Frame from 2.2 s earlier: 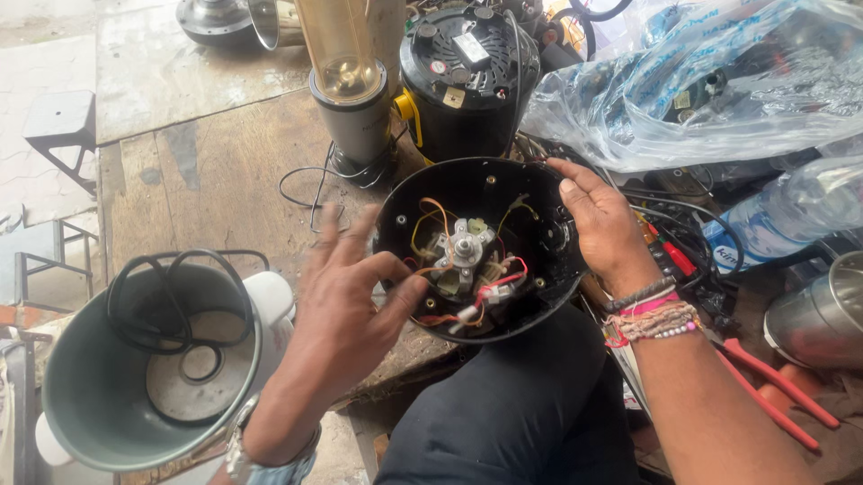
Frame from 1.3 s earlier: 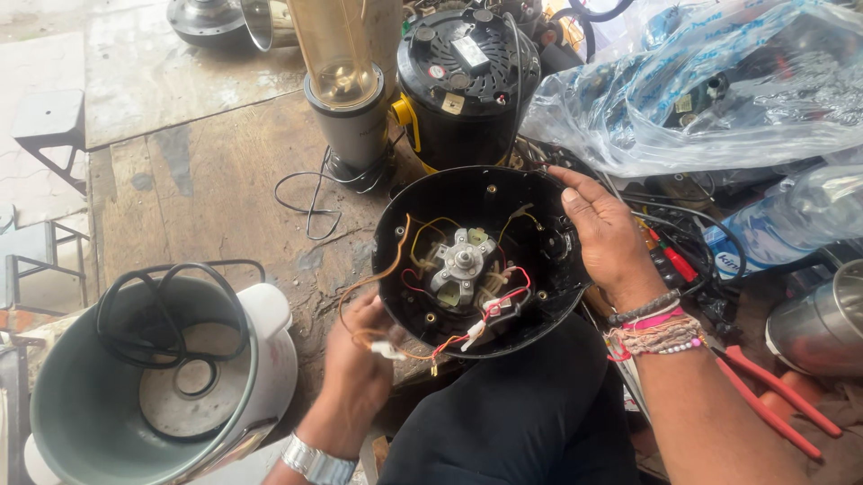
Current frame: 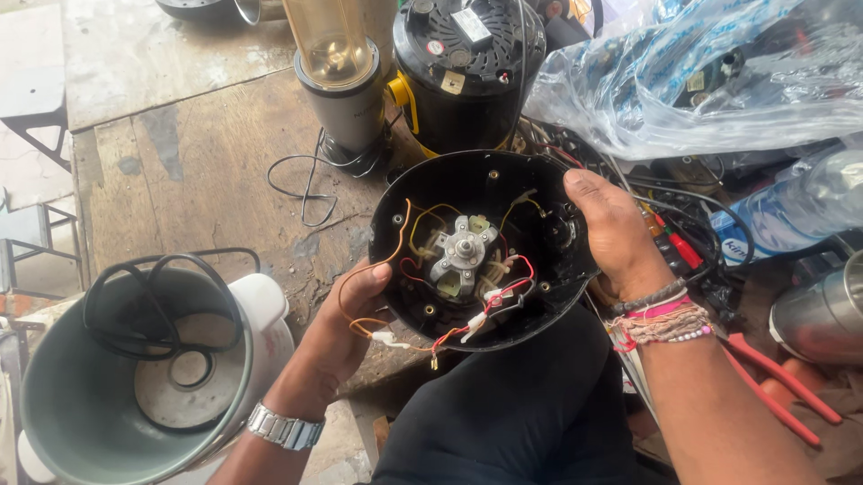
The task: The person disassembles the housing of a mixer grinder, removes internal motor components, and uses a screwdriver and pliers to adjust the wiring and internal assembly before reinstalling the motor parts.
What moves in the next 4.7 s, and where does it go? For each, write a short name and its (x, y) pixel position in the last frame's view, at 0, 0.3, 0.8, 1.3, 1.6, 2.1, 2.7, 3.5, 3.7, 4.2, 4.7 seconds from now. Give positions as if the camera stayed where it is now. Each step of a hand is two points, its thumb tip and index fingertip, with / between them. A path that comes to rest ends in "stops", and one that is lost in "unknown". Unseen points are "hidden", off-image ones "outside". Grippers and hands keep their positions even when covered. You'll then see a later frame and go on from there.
black mixer grinder housing with motor and wires: (483, 251) (482, 249) (479, 249) (486, 251) (485, 245) (486, 232) (472, 243) (485, 240) (481, 235) stops
left hand: (380, 271)/(412, 265) (377, 269)/(408, 259) (375, 269)/(412, 257) (346, 278)/(398, 243) (387, 192)/(421, 201) (401, 268)/(414, 232) (447, 321)/(414, 272) (526, 349)/(531, 312) (529, 355)/(529, 316) (510, 259)/(489, 222) (519, 262)/(502, 220)
right hand: (575, 180)/(553, 180) (574, 177)/(553, 178) (571, 177)/(559, 172) (660, 184)/(653, 170) (573, 292)/(573, 253) (567, 190)/(552, 178) (526, 160)/(511, 155) (593, 207)/(570, 175) (611, 193)/(599, 169) (587, 246)/(625, 199) (579, 258)/(573, 215)

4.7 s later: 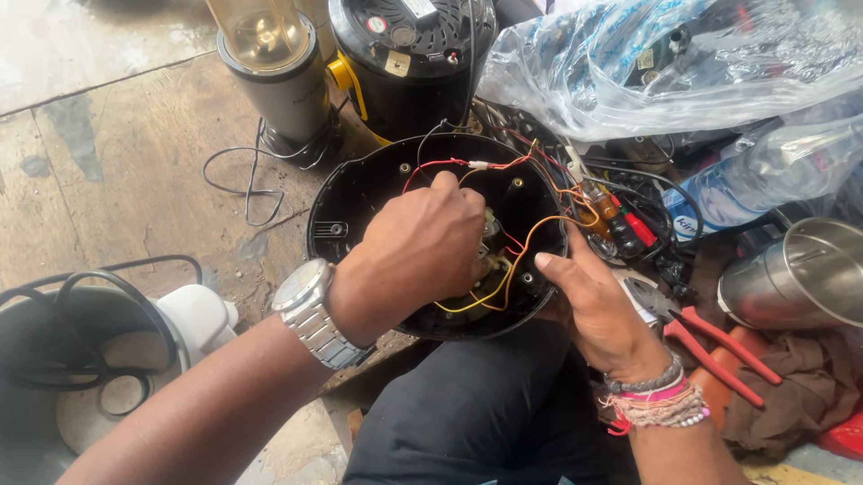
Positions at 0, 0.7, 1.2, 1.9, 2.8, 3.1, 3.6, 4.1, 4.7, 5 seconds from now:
black mixer grinder housing with motor and wires: (437, 236) (435, 235) (433, 235) (428, 236) (435, 257) (433, 242) stops
long screwdriver with black and amber handle: (607, 212) (607, 212) (607, 212) (607, 212) (607, 212) (607, 212) (627, 207) (780, 221) (656, 274) (572, 237)
left hand: (480, 267)/(460, 222) (479, 268)/(457, 216) (478, 265)/(447, 216) (473, 266)/(456, 206) (524, 162)/(503, 163) (521, 145)/(503, 156) (546, 153)/(505, 163) (553, 170)/(519, 163) stops
right hand: (541, 259)/(534, 211) (547, 246)/(554, 173) (547, 247)/(560, 173) (541, 245)/(558, 171) (557, 229)/(550, 192) (608, 235)/(580, 219) (635, 234)/(656, 210) (728, 258)/(760, 213) (667, 282)/(723, 206) (569, 241)/(615, 170)

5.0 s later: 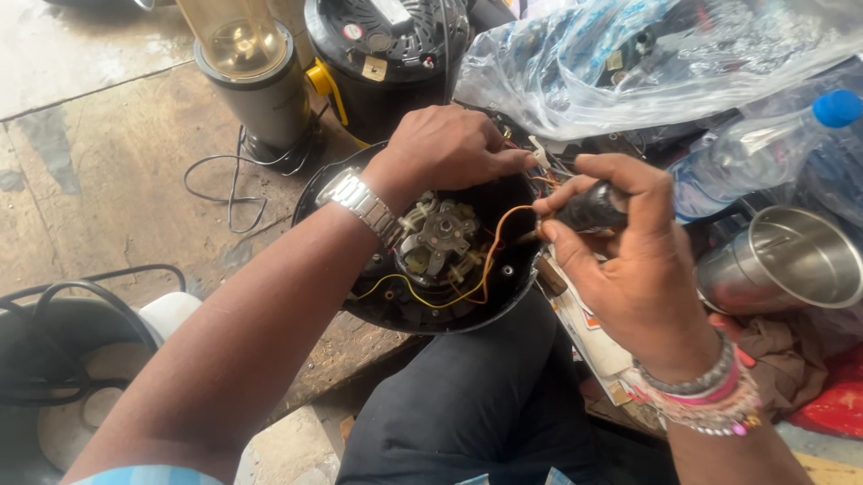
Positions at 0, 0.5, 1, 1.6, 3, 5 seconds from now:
long screwdriver with black and amber handle: (550, 226) (554, 227) (547, 224) (553, 217) (531, 220) hidden
right hand: (548, 230)/(587, 161) (554, 238)/(596, 160) (543, 236)/(571, 167) (526, 232)/(563, 164) (520, 246)/(487, 225) unknown

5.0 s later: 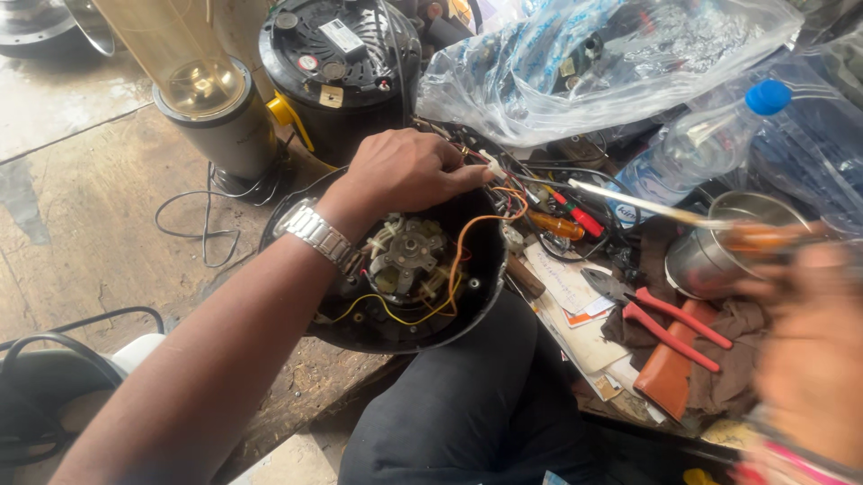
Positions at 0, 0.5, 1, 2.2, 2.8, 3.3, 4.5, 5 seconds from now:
black mixer grinder housing with motor and wires: (386, 256) (452, 283) (402, 288) (383, 253) (361, 247) (372, 261) (395, 265) (400, 267)
left hand: (490, 174)/(454, 173) (474, 297)/(459, 252) (433, 386)/(399, 370) (458, 338)/(427, 347) (361, 239)/(335, 238) (391, 250)/(358, 216) (421, 256)/(400, 213) (428, 255)/(400, 217)

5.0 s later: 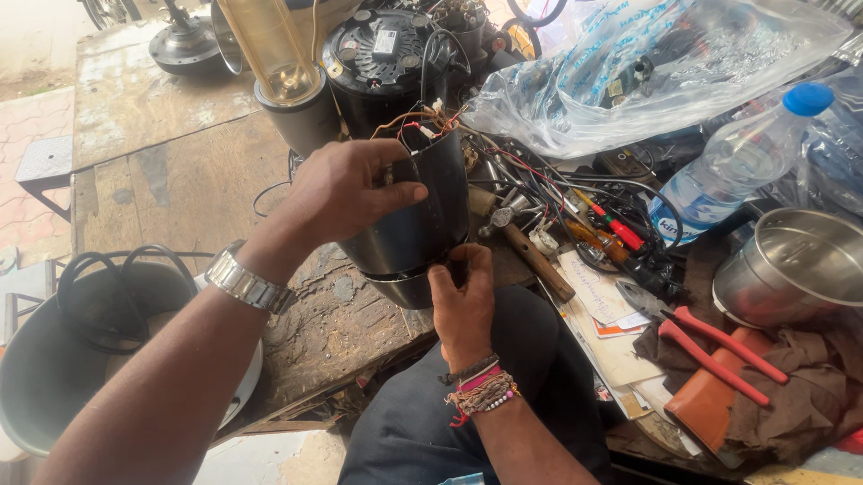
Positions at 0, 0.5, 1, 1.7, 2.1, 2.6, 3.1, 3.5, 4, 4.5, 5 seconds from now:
black mixer grinder housing with motor and wires: (409, 218) (405, 218) (403, 222) (406, 217) (401, 218) (404, 227) (405, 228) (404, 228) (402, 229) (406, 229) (419, 239)
long screwdriver with black and amber handle: (631, 263) (631, 263) (631, 263) (622, 255) (623, 304) (571, 313) (573, 303) (571, 300) (576, 295) (585, 308) (612, 298)
left hand: (423, 196)/(408, 169) (422, 194)/(408, 165) (421, 196)/(410, 170) (422, 195)/(408, 167) (418, 194)/(407, 171) (420, 198)/(407, 171) (423, 202)/(411, 180) (423, 203)/(408, 182) (421, 203)/(413, 178) (413, 202)/(402, 177) (424, 226)/(411, 197)
right hand: (434, 267)/(447, 255) (427, 268)/(445, 251) (431, 279)/(447, 250) (612, 259)/(617, 237) (616, 322)/(622, 285) (559, 323)/(568, 296) (574, 314)/(563, 295) (579, 312)/(561, 294) (585, 312)/(574, 293) (568, 318)/(560, 301) (554, 307)/(573, 288)

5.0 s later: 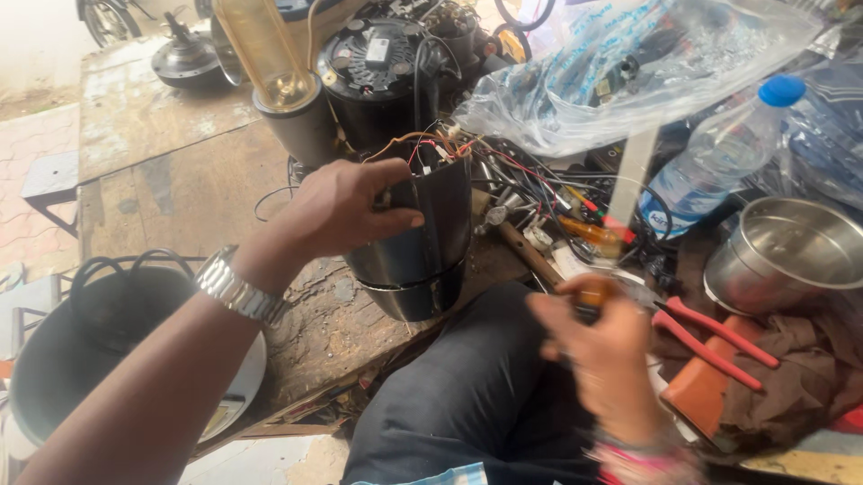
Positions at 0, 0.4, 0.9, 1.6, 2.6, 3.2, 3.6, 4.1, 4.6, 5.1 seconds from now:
black mixer grinder housing with motor and wires: (411, 236) (408, 230) (407, 216) (412, 204) (407, 195) (411, 203) (404, 201) stops
long screwdriver with black and amber handle: (593, 286) (541, 280) (619, 228) (533, 223) (631, 245) (639, 256) stops
left hand: (415, 223)/(403, 196) (456, 315)/(453, 298) (464, 283)/(454, 288) (471, 280)/(452, 277) (418, 275)/(391, 261) (406, 273)/(402, 228) (416, 306)/(363, 232) (319, 187)/(356, 178) (355, 155)/(377, 155) (335, 173)/(366, 172)
right hand: (541, 299)/(561, 282) (512, 283)/(508, 270) (576, 241)/(599, 214) (515, 230)/(540, 198) (616, 260)/(626, 225) (464, 265)/(507, 198) (418, 285)/(426, 256) (400, 291)/(427, 265) (391, 288)/(426, 262) (386, 284)/(419, 256)

